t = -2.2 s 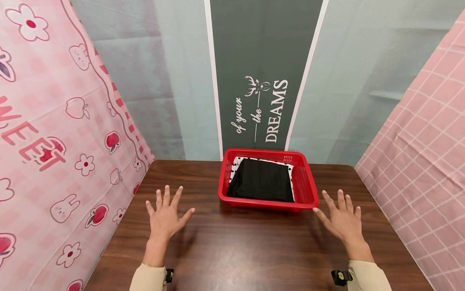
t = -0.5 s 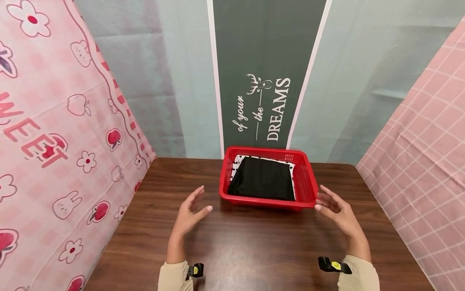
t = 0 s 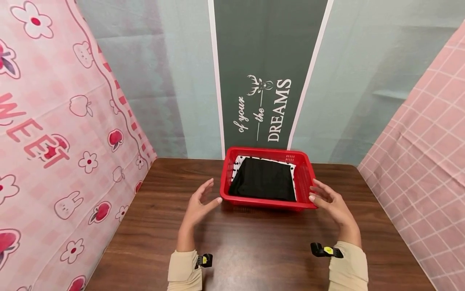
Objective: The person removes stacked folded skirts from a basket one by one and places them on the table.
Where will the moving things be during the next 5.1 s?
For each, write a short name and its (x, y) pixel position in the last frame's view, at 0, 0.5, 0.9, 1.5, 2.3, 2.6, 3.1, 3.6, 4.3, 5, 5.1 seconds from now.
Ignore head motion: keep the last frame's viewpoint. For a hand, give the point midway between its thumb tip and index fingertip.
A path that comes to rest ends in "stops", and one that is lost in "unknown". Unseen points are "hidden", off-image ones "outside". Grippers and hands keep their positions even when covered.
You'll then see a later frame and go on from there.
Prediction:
left hand: (221, 191) (232, 183) (241, 178) (245, 169) (254, 177) (255, 177) (256, 179) (257, 175) (262, 178) (257, 176) (256, 175)
right hand: (319, 190) (314, 183) (307, 179) (299, 178) (289, 181) (291, 179) (288, 177) (286, 176) (287, 172) (290, 171) (290, 171)

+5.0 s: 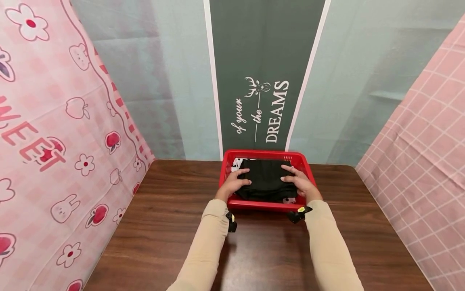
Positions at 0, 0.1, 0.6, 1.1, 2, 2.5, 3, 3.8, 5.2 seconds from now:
folded black skirt: (266, 179) (266, 179) (266, 174) (266, 167) (267, 179) (264, 188) (246, 191) (216, 193) (181, 190)
left hand: (255, 177) (255, 176) (252, 171) (252, 161) (249, 177) (247, 185) (229, 191) (197, 196) (161, 188)
right hand: (288, 172) (289, 172) (290, 167) (293, 157) (297, 172) (295, 180) (276, 182) (242, 184) (207, 187)

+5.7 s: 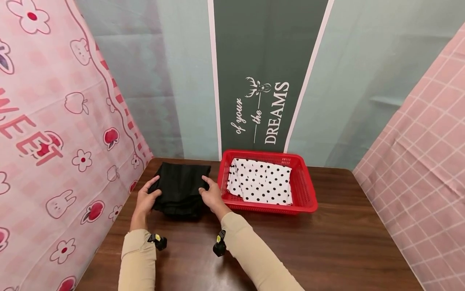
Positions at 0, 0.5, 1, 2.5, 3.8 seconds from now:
folded black skirt: (181, 189) (180, 195) (181, 199) stops
left hand: (161, 186) (161, 190) (161, 201) (156, 190) (207, 182)
right hand: (204, 183) (202, 191) (200, 199) (196, 195) (241, 188)

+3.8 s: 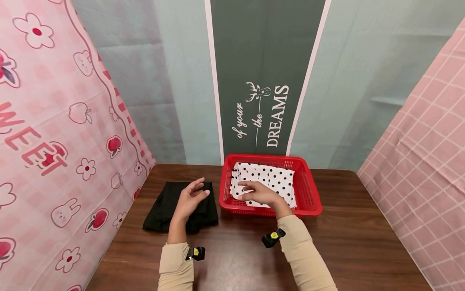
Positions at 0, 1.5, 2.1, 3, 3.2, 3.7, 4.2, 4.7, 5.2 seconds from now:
left hand: (210, 187) (244, 173) (251, 178) (253, 183) (253, 184) (254, 184) (255, 187) (252, 187) (250, 183)
right hand: (243, 192) (281, 177) (293, 179) (293, 188) (292, 185) (291, 184) (289, 185) (289, 183) (294, 178)

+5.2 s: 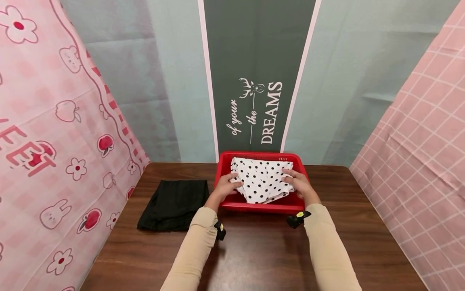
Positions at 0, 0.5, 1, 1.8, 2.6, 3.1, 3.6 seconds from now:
folded white polka-dot skirt: (262, 179) (263, 178) (265, 182) (268, 186) (299, 199) (322, 206) (340, 213)
left hand: (245, 180) (239, 176) (238, 181) (237, 188) (267, 202) (293, 209) (314, 215)
right hand: (288, 175) (294, 173) (297, 175) (303, 181) (334, 193) (359, 201) (379, 211)

